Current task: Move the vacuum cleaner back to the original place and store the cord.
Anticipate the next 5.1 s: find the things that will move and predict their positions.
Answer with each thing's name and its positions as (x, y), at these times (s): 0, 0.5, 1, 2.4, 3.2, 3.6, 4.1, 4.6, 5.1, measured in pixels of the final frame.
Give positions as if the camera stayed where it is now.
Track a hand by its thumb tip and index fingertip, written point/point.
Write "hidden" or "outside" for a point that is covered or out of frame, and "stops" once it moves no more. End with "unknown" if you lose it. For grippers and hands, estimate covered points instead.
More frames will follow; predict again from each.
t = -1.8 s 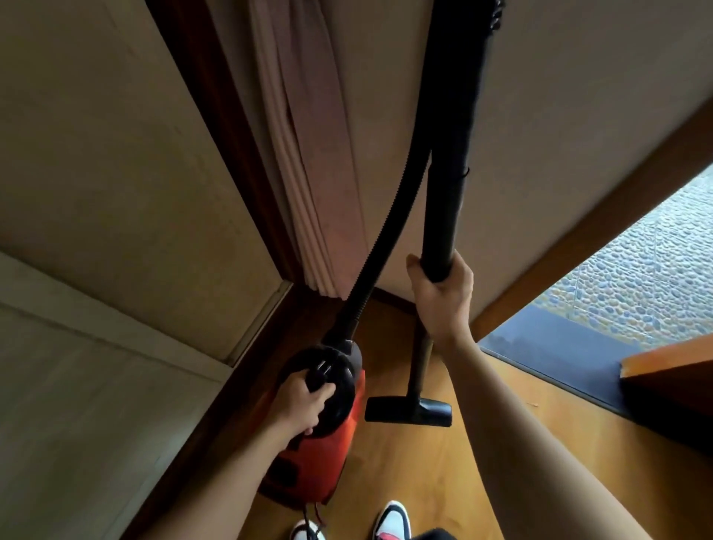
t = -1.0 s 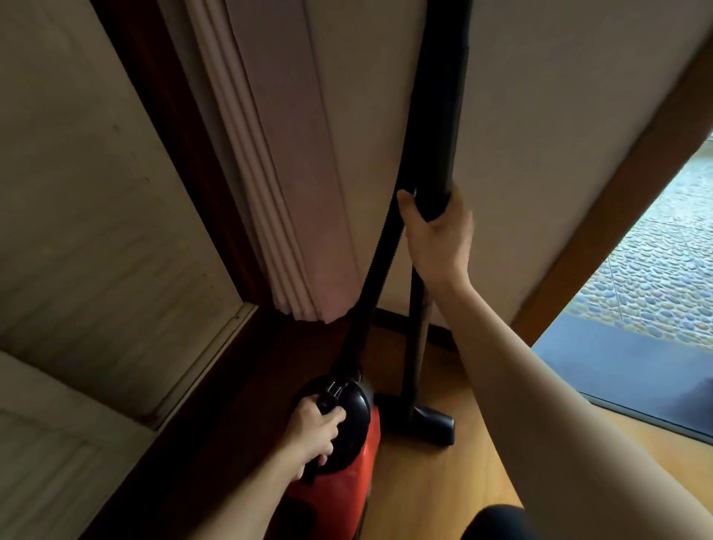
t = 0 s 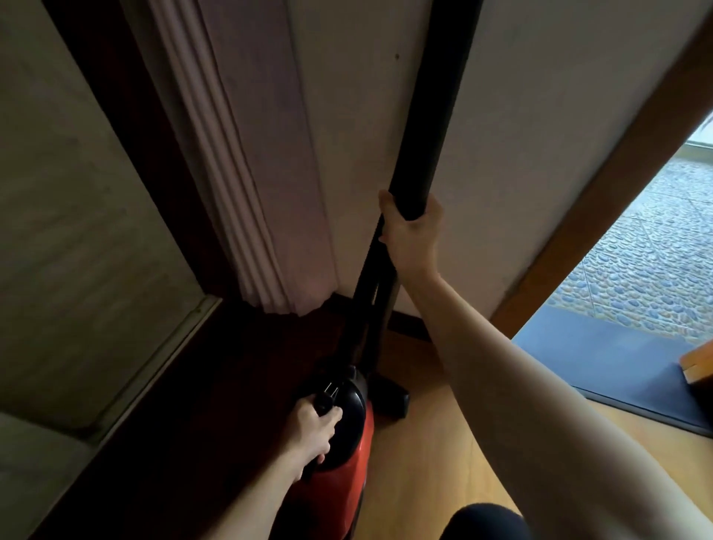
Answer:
red and black vacuum cleaner: (334, 468) (337, 455) (341, 444) (320, 453) stops
black vacuum wand with floor nozzle: (410, 200) (404, 210) (407, 210) (365, 337) stops
left hand: (337, 411)/(334, 420) (341, 397)/(338, 404) (347, 381)/(342, 390) (276, 428)/(279, 417) outside outside/(285, 535) outside/(290, 527) outside/(291, 524) outside/(285, 523)
right hand: (383, 196)/(391, 211) (373, 225)/(381, 241) (373, 239)/(383, 247) (349, 424)/(372, 377) outside outside outside outside outside

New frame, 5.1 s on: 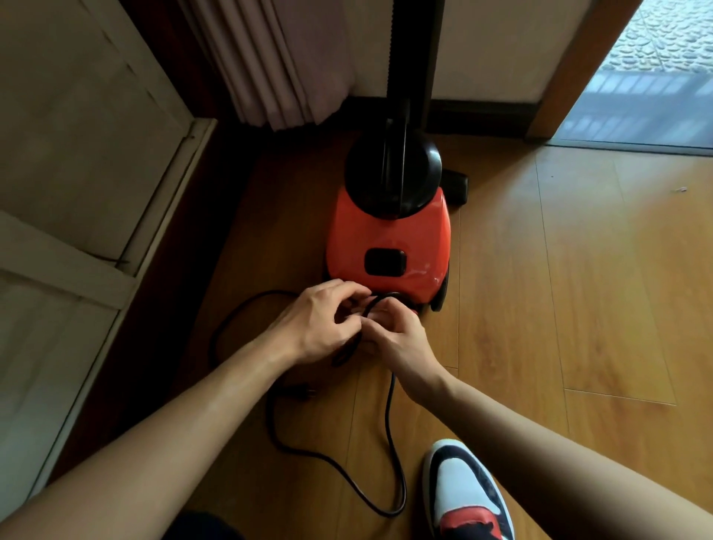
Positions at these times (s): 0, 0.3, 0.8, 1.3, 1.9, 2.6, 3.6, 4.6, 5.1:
black power cord with plug: (389, 395) (381, 403) (378, 415) (378, 424) (377, 470) (381, 477) (344, 420) (321, 393) (286, 382)
left hand: (362, 314)/(371, 293) (339, 297)/(359, 255) (372, 265)/(406, 202) (354, 280)/(390, 230) (349, 296)/(382, 239) (356, 298)/(386, 237) (341, 290)/(387, 240) (341, 288)/(388, 238) (334, 287)/(386, 241)
right hand: (361, 319)/(361, 317) (351, 310)/(343, 316) (330, 303)/(314, 327) (334, 304)/(315, 331) (378, 330)/(385, 345) (442, 307)/(432, 313) (345, 311)/(338, 334) (387, 305)/(369, 300) (340, 307)/(322, 324)

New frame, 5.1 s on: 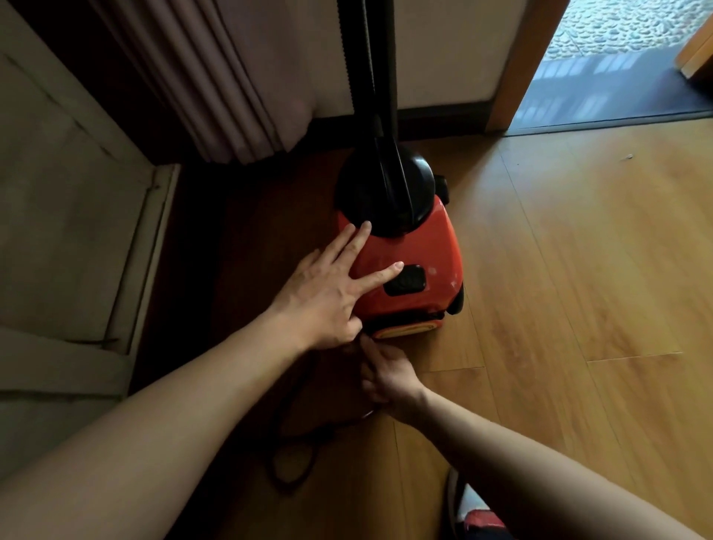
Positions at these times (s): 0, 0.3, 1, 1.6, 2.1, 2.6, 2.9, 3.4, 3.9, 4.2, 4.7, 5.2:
black power cord with plug: (325, 429) (347, 457) (420, 415) (339, 428) (300, 415) (349, 418) (404, 423) (475, 437) (350, 450) (331, 449) (395, 441) (476, 381)
left hand: (356, 316)/(402, 259) (356, 316)/(402, 259) (361, 319)/(401, 256) (367, 319)/(404, 259) (358, 318)/(400, 259) (352, 317)/(399, 260) (357, 320)/(400, 261) (371, 326)/(400, 262) (367, 323)/(402, 263) (364, 328)/(401, 263) (386, 343)/(392, 266) (391, 347)/(391, 266)
right hand: (361, 335)/(347, 357) (403, 341)/(404, 358) (484, 304)/(473, 311) (385, 326)/(369, 337) (360, 331)/(337, 358) (395, 344)/(402, 361) (444, 333)/(459, 347) (494, 285)/(486, 296) (403, 325)/(378, 321) (385, 315)/(339, 331) (372, 343)/(371, 363) (446, 325)/(468, 340)

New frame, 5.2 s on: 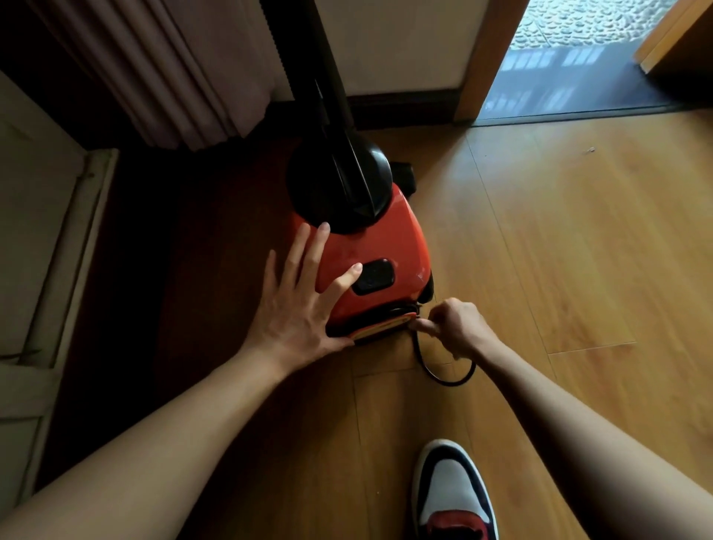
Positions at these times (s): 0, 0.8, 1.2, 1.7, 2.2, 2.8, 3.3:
black power cord with plug: (440, 381) (441, 347) (375, 312) (326, 400) (365, 355) (388, 333) (388, 333)
left hand: (353, 348)/(352, 262) (345, 340)/(351, 261) (337, 316)/(356, 259) (351, 335)/(354, 264) (347, 336)/(350, 262) (341, 333)/(345, 254) (326, 332)/(339, 249)
right hand: (411, 322)/(433, 337) (421, 298)/(391, 304) (355, 324)/(346, 350) (318, 362)/(305, 369) (385, 364)/(392, 363) (417, 321)/(424, 311) (458, 292)/(451, 288)

